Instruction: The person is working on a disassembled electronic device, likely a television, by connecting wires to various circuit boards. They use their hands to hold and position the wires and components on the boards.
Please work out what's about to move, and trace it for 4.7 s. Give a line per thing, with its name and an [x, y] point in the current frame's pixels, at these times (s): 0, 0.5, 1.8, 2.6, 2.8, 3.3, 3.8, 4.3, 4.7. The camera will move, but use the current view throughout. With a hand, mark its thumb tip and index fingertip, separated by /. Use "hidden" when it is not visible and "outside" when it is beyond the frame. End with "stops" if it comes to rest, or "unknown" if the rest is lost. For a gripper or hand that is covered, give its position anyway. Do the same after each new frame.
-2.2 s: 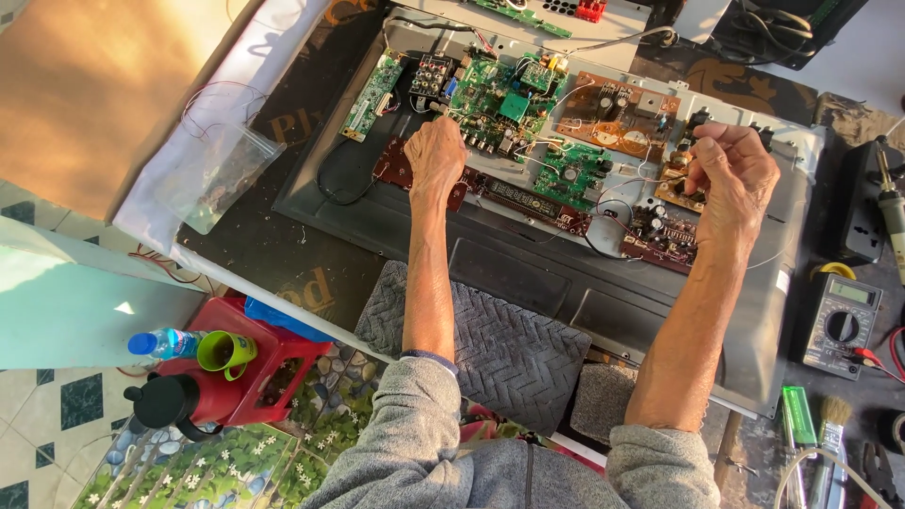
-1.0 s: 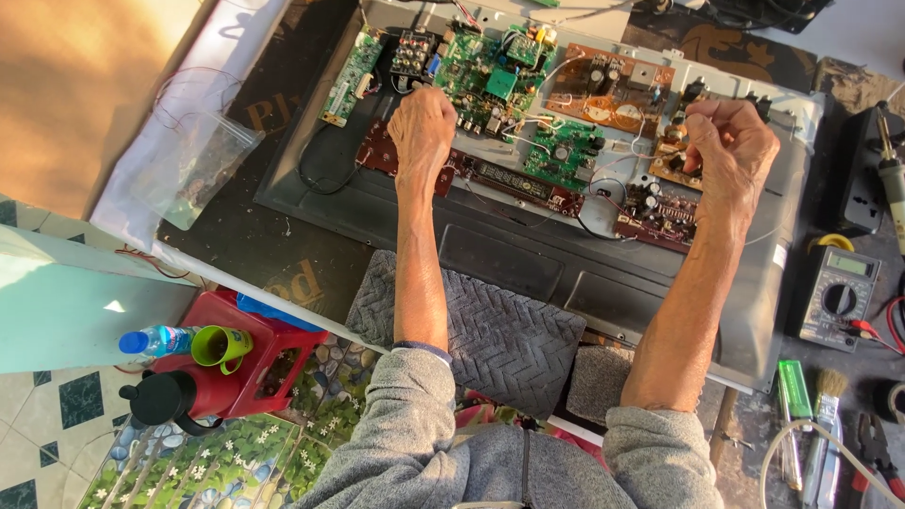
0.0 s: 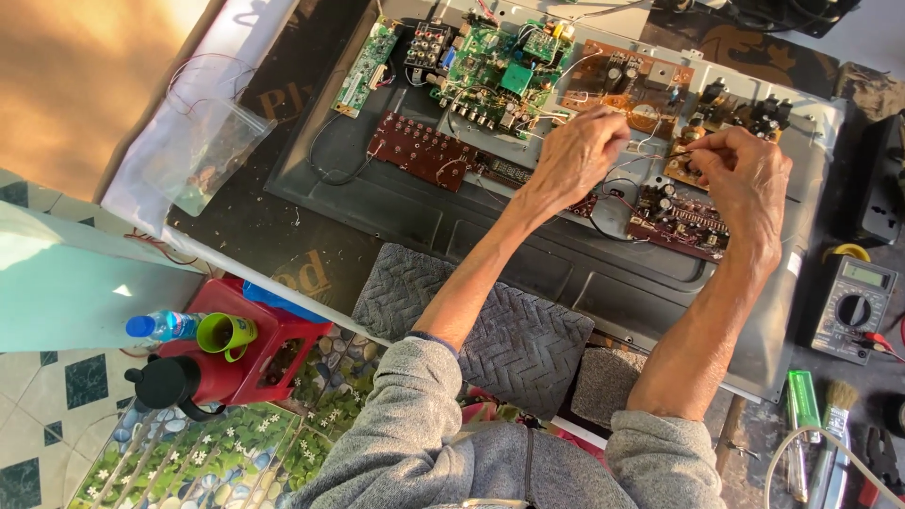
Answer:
thin black wire: [679, 154] [662, 162] [666, 152] [676, 154] [672, 154] [672, 157] [678, 153] [710, 152] [696, 154]
thin reddish wire: hidden hidden hidden [533, 213] [537, 215] [545, 226] [538, 222] [538, 214] [516, 211]
left hand: [621, 138]/[621, 147] [651, 168]/[661, 150] [626, 154]/[630, 143] [568, 106]/[568, 112] [572, 120]/[573, 128] [597, 127]/[595, 139] [565, 98]/[570, 106] [550, 99]/[558, 96] [519, 86]/[520, 97]
right hand: [701, 156]/[690, 148] [666, 169]/[664, 164] [691, 151]/[690, 146] [698, 151]/[695, 149] [696, 149]/[695, 147] [693, 153]/[696, 151] [704, 145]/[708, 138] [755, 125]/[760, 128] [736, 124]/[744, 124]

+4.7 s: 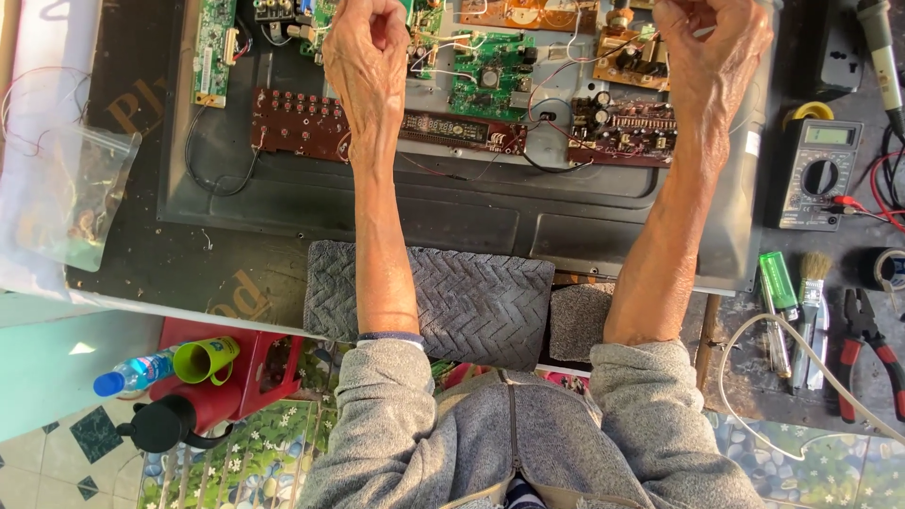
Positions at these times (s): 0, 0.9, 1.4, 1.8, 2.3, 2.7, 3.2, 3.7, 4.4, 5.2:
thin black wire: [622, 47] [596, 58] [593, 61] [597, 57] [599, 54] [595, 57] [594, 57] [594, 58] [590, 59] [593, 51]
left hand: [390, 17]/[395, 32] [407, 25]/[409, 22] [401, 27]/[402, 27] [396, 25]/[399, 35] [422, 50]/[423, 64] [413, 61]/[416, 74] [424, 53]/[424, 69] [423, 51]/[424, 62] [427, 43]/[430, 57] [429, 44]/[431, 61]
right hand: outside [615, 39]/[614, 31] [615, 45]/[615, 45] [615, 39]/[627, 40] [618, 38]/[630, 39] [620, 41]/[631, 45] [618, 43]/[627, 49] [613, 44]/[624, 51] [611, 41]/[615, 45] [615, 35]/[613, 32]

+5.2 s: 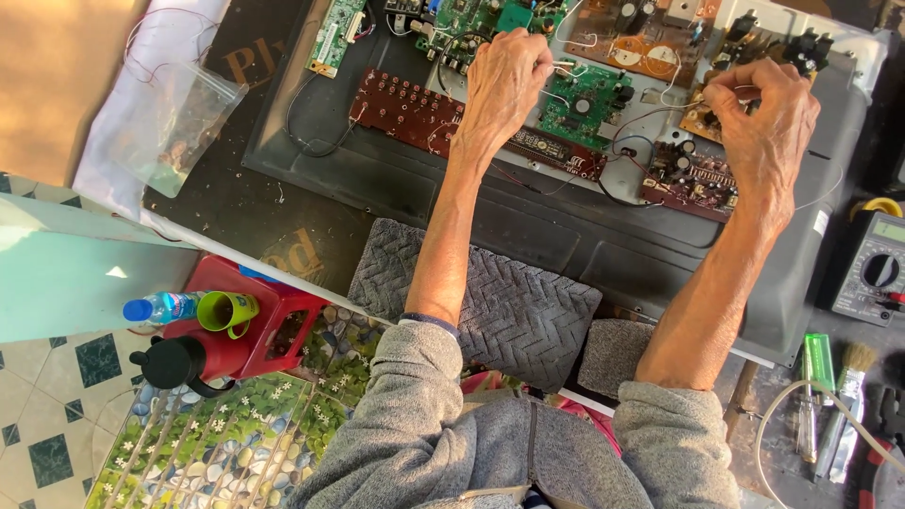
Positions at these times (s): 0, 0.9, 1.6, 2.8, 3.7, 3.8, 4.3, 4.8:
thin black wire: [689, 105] [695, 104] [724, 101] [690, 111] stops
thin reddish wire: [515, 180] [513, 181] [523, 186] [530, 187] [500, 169] [500, 168] [497, 166] [489, 174]
left hand: [535, 66]/[534, 81] [538, 58]/[535, 73] [564, 54]/[560, 68] [602, 72]/[602, 88] [617, 88]/[620, 100] [619, 90]/[618, 101] [624, 95]/[621, 103] [620, 83]/[613, 98]
right hand: [714, 94]/[713, 92] [723, 86]/[721, 90] [774, 69]/[759, 84] [708, 104]/[716, 106] [717, 105]/[714, 107] [717, 105]/[713, 107] [719, 103]/[713, 103] [726, 104]/[723, 100]

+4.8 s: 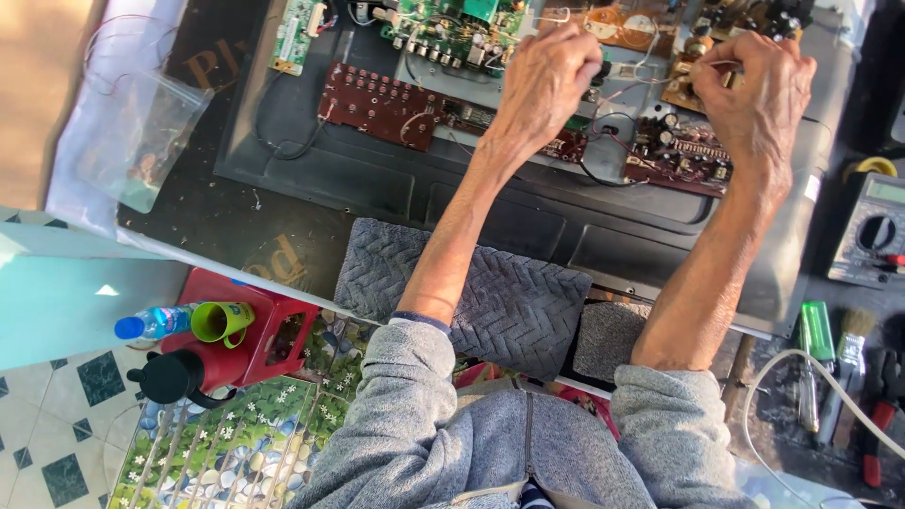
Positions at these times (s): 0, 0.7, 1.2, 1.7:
thin black wire: [674, 78] [657, 89] stops
left hand: [594, 58]/[588, 75] [649, 97]/[644, 89] [653, 94]/[646, 92] [657, 92]/[647, 92]
right hand: [706, 72]/[703, 69] [669, 81]/[675, 86] [676, 71]/[682, 78] [676, 89]/[681, 85]

